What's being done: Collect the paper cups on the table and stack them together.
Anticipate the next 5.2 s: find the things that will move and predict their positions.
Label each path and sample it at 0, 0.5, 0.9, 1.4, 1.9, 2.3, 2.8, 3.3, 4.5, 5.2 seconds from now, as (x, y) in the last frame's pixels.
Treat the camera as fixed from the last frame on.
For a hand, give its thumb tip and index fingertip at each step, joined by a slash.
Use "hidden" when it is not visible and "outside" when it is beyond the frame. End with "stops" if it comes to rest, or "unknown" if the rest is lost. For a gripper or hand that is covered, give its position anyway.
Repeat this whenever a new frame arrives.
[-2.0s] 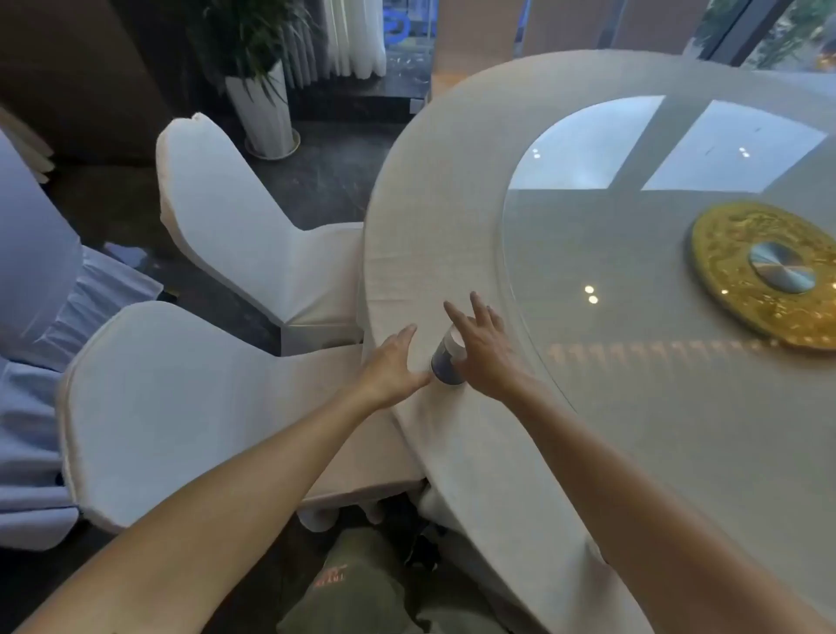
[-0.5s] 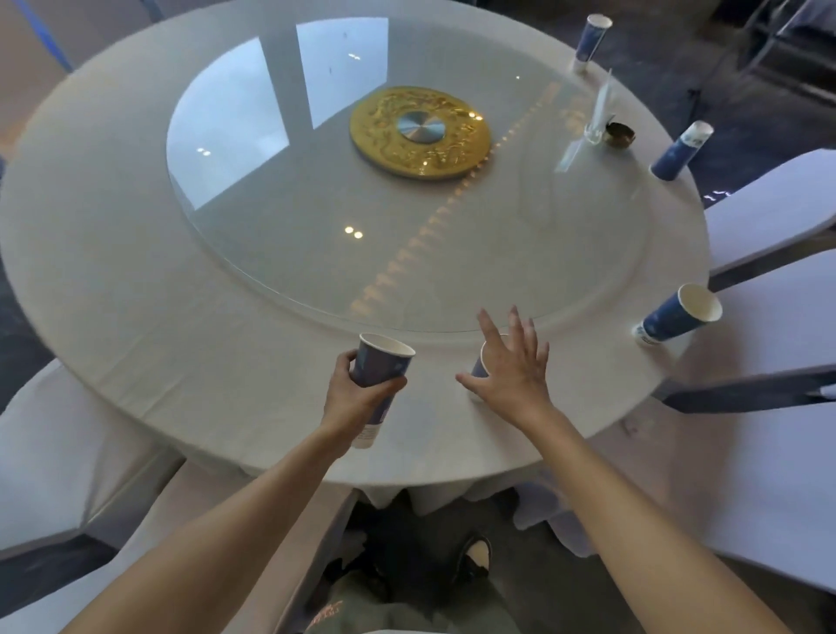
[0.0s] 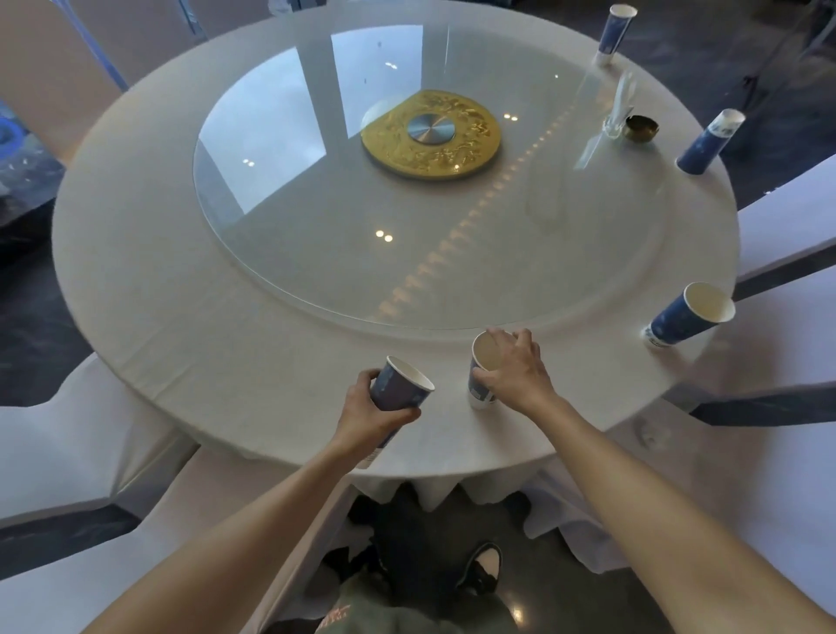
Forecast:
blue paper cup: (396, 393) (484, 384) (564, 384) (618, 351) (630, 345) (666, 364) (694, 374) (730, 394) (641, 451) outside
blue paper cup: (485, 370) (561, 332) (607, 354) (631, 337) (637, 336) (665, 351) (687, 364) (734, 385) (638, 449) outside
blue paper cup: (687, 315) (687, 315) (687, 315) (687, 315) (687, 315) (687, 310) (715, 321) (739, 373) (634, 440) outside
crumpled white tissue: (649, 433) (649, 433) (649, 433) (649, 433) (649, 433) (649, 433) (649, 433) (649, 433) (649, 433) outside
left hand: (415, 417)/(387, 379) (504, 413)/(472, 366) (580, 413)/(554, 363) (634, 385)/(619, 346) (646, 370)/(619, 345) (678, 385)/(644, 356) (703, 399)/(665, 369) (745, 425)/(710, 385) (654, 465)/(620, 441) outside
right hand: (477, 369)/(491, 328) (579, 316)/(594, 283) (615, 341)/(616, 322) (631, 328)/(619, 334) (681, 313)/(705, 268) (690, 324)/(685, 282) (754, 302)/(738, 272) (746, 372)/(725, 352) (659, 460)/(642, 433) outside

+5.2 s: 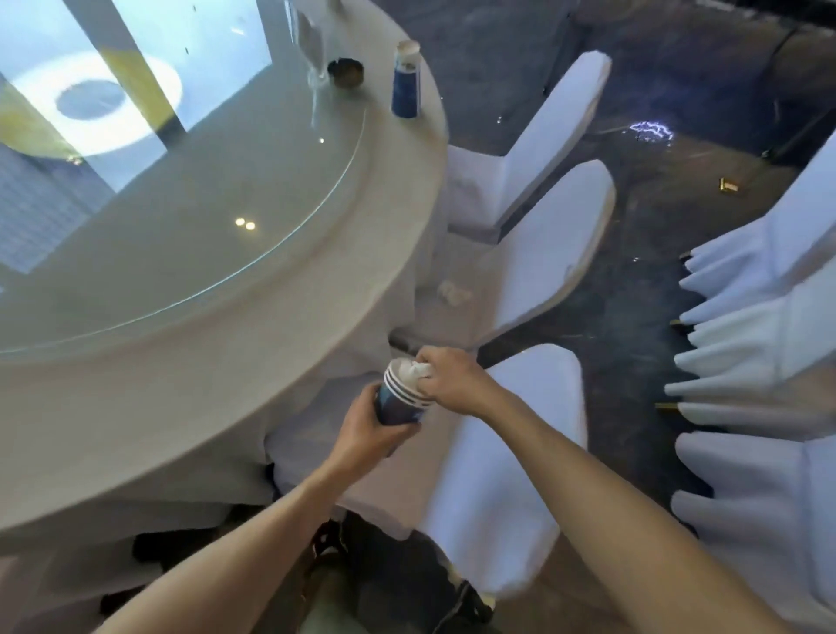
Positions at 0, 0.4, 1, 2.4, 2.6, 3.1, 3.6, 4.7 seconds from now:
blue paper cup: (396, 404) (433, 402) (462, 328) (444, 295) (437, 304) (452, 279) (465, 207) (504, 129)
blue paper cup: (401, 390) (434, 385) (465, 316) (443, 290) (438, 300) (454, 277) (463, 202) (500, 123)
blue paper cup: (406, 379) (446, 374) (475, 301) (435, 277) (428, 286) (446, 261) (465, 183) (501, 103)
crumpled white tissue: (418, 373) (455, 375) hidden hidden hidden hidden hidden hidden
crumpled white tissue: (453, 292) (453, 292) (453, 292) hidden hidden (459, 266) (455, 174) hidden
left hand: (419, 437)/(398, 399) (463, 428)/(431, 384) (494, 339)/(454, 315) (460, 285)/(427, 296) (453, 294)/(420, 305) (471, 273)/(437, 279) (487, 198)/(447, 203) (519, 124)/(493, 130)
right hand: (421, 378)/(422, 376) (457, 372)/(448, 365) (496, 311)/(485, 318) (458, 294)/(425, 283) (459, 306)/(429, 302) (458, 264)/(457, 263) (461, 167)/(458, 169) (511, 64)/(500, 81)

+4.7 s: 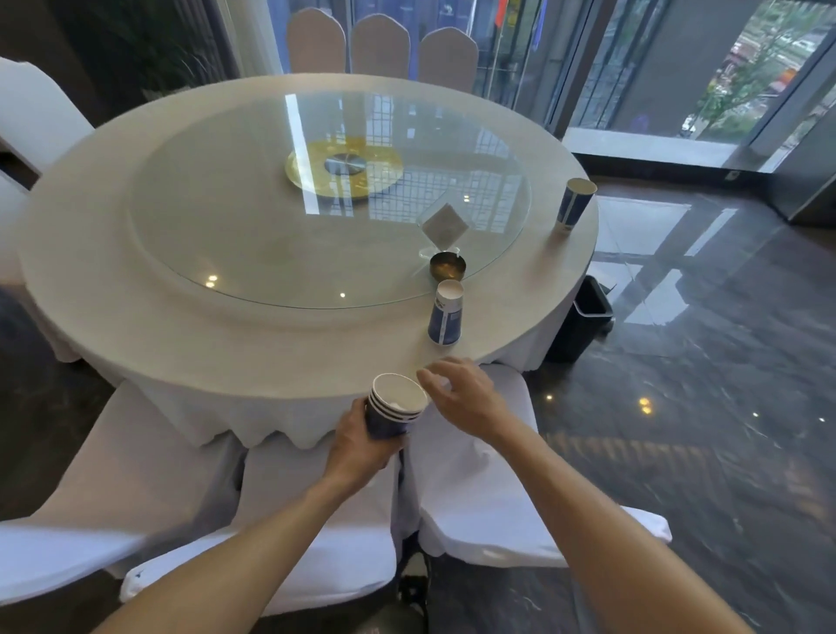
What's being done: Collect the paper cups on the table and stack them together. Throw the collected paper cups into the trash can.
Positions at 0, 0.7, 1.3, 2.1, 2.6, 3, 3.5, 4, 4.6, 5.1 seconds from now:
blue paper cup: (387, 418) (432, 396) (436, 416) (431, 316) (469, 318) (479, 345) (461, 407) (446, 433) (494, 410) (575, 398)
blue paper cup: (393, 410) (435, 385) (439, 405) (398, 298) (439, 299) (474, 339) (460, 403) (445, 430) (495, 408) (577, 395)
blue paper cup: (398, 393) (439, 372) (439, 390) (391, 295) (433, 295) (467, 331) (457, 388) (443, 415) (499, 392) (588, 381)
blue paper cup: (447, 314) (447, 314) (447, 314) (515, 348) (529, 374) (503, 375) (468, 430) (451, 456) (490, 420) (564, 405)
crumpled white tissue: hidden hidden hidden hidden hidden hidden (466, 384) (449, 411) (500, 388) hidden
crumpled white tissue: (482, 448) (482, 448) (482, 448) (482, 448) (482, 448) (482, 448) (482, 448) (497, 420) (523, 372) (583, 390)
left hand: (408, 438)/(381, 406) (453, 404)/(424, 387) (460, 422)/(427, 406) (432, 308)/(409, 305) (473, 307)/(448, 311) (503, 350)/(479, 346) (483, 409)/(450, 392) (462, 438)/(433, 415) (513, 423)/(493, 386) (617, 412)/(585, 368)
right hand: (421, 371)/(424, 376) (457, 328)/(458, 297) (463, 319)/(428, 284) (536, 346)/(530, 356) (555, 377)/(545, 380) (525, 381)/(513, 382) (496, 411)/(503, 402) (491, 467)/(476, 449) (526, 373)/(534, 374) (606, 388)/(590, 383)

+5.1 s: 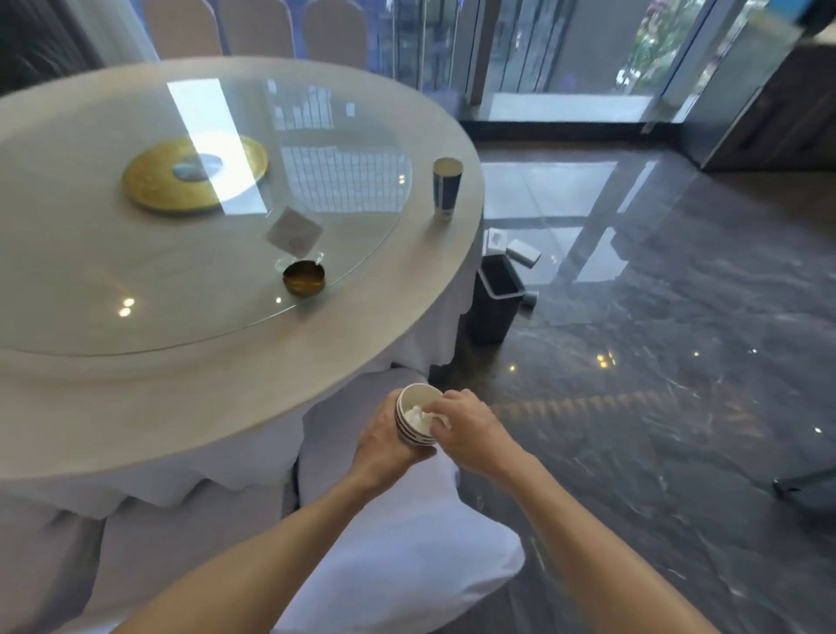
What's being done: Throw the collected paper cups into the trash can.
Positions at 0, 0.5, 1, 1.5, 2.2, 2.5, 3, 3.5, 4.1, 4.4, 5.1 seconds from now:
blue paper cup: (405, 430) (564, 448) (579, 356) (548, 266) (488, 201) (465, 204) (423, 184) (439, 120) (544, 146) (565, 154) hidden
blue paper cup: (408, 426) (568, 443) (580, 351) (548, 261) (485, 197) (463, 201) (421, 181) (436, 117) (543, 143) (564, 151) hidden
blue paper cup: (419, 408) (571, 419) (575, 336) (538, 253) (465, 196) (446, 200) (408, 181) (423, 117) (535, 139) (555, 150) (547, 193)
blue paper cup: (404, 435) (567, 456) (584, 360) (552, 268) (506, 214) (483, 216) (438, 196) (458, 128) (550, 146) (569, 154) hidden
blue paper cup: (447, 187) (447, 187) (447, 187) (447, 187) (447, 187) (447, 187) (445, 184) (486, 186) (544, 185) (564, 189) (545, 217)
crumpled white tissue: (418, 417) hidden hidden hidden hidden hidden hidden hidden hidden hidden (550, 190)
left hand: (449, 441)/(419, 392) (623, 469)/(560, 405) (615, 364)/(569, 334) (577, 264)/(529, 247) (507, 194)/(464, 198) (483, 197)/(443, 202) (439, 179)/(404, 182) (459, 116)/(422, 119) (554, 141)/(525, 131) (564, 139)/(548, 146) (537, 190)/(537, 189)
right hand: (435, 415)/(425, 408) (584, 440)/(574, 459) (618, 334)/(612, 353) (585, 241)/(573, 247) (503, 157)/(485, 113) (472, 174)/(458, 127) (447, 182)/(446, 155) (484, 176)/(488, 156) (541, 165)/(547, 146) (565, 163)/(565, 144) (561, 191)/(554, 189)

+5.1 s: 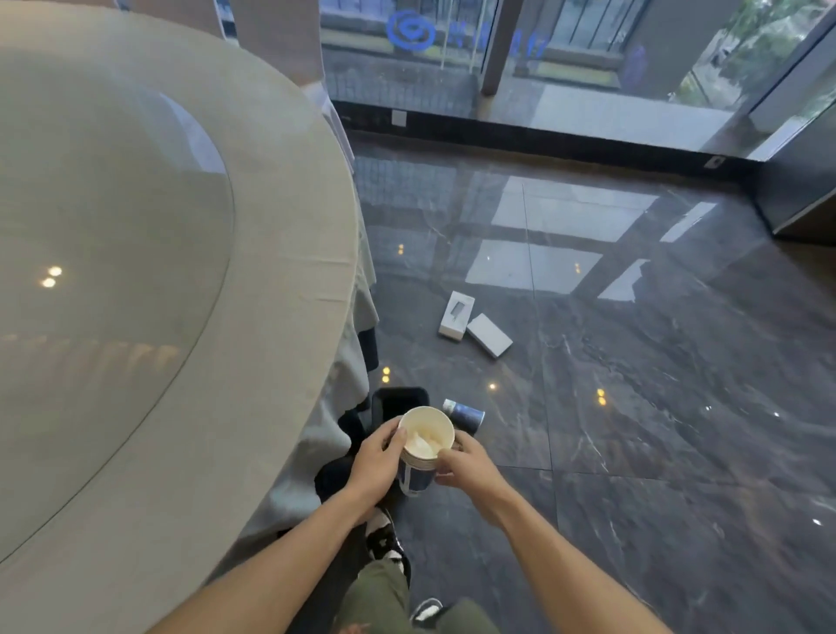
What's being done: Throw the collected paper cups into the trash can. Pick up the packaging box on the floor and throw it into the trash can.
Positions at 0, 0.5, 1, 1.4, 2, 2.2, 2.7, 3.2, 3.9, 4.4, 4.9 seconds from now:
blue paper cup: (426, 431) (421, 425) (408, 435) (403, 406) hidden hidden hidden hidden hidden hidden hidden
plain white box: (490, 335) (490, 335) (490, 335) (490, 335) (490, 335) (490, 335) (490, 335) (490, 335) (488, 343) (496, 331) (471, 326)
crumpled white tissue: (422, 443) (419, 425) (406, 439) hidden hidden hidden hidden hidden hidden hidden hidden
left hand: (404, 428)/(413, 417) (407, 429)/(403, 418) (396, 440)/(395, 442) (397, 427)/(396, 424) (494, 374)/(467, 345) (533, 359)/(498, 322) (540, 305)/(504, 280) (505, 295)/(474, 285) (468, 332)/(449, 325) (462, 334)/(449, 331) (466, 322)/(461, 330)
right hand: (437, 458)/(431, 441) (430, 420)/(427, 418) (424, 437)/(413, 432) (429, 429)/(422, 421) (521, 348)/(519, 345) (551, 327)/(553, 307) (558, 291)/(565, 267) (519, 304)/(531, 283) (486, 348)/(498, 336) (495, 326)/(502, 328) (479, 319)/(477, 327)

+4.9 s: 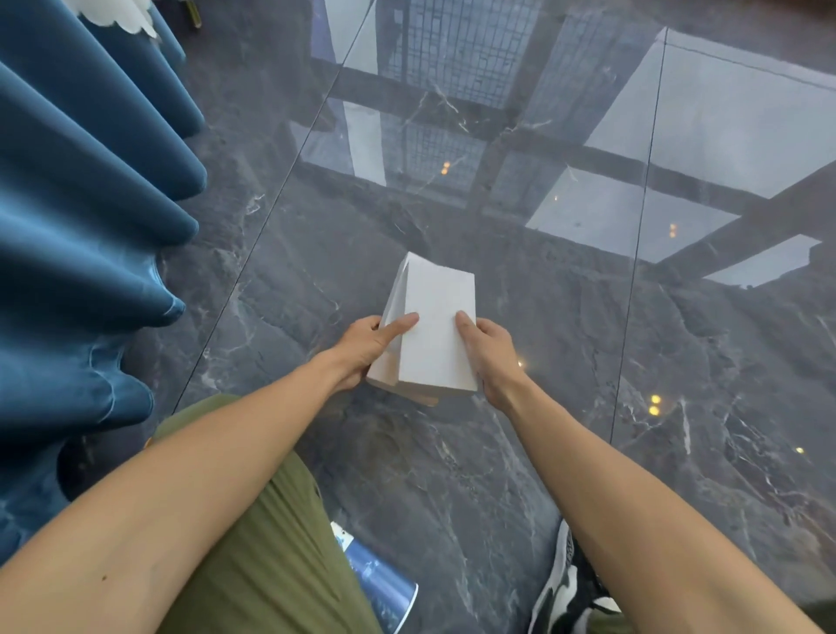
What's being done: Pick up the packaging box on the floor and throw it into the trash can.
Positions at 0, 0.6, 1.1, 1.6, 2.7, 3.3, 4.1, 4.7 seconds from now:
blue paper cup: (376, 579) (376, 579) (374, 580) (369, 539) hidden hidden hidden hidden
white box with product picture: (393, 320) (396, 277) (404, 278) (407, 277) hidden hidden hidden hidden
plain white box: (438, 327) (423, 334) (432, 332) (434, 334) hidden hidden hidden hidden
left hand: (418, 319)/(405, 334) (413, 327)/(386, 314) (423, 324)/(396, 312) (428, 323)/(398, 312) unknown
right hand: (459, 316)/(451, 334) (382, 453)/(397, 461) (372, 605)/(396, 561) (380, 557)/(390, 534) unknown

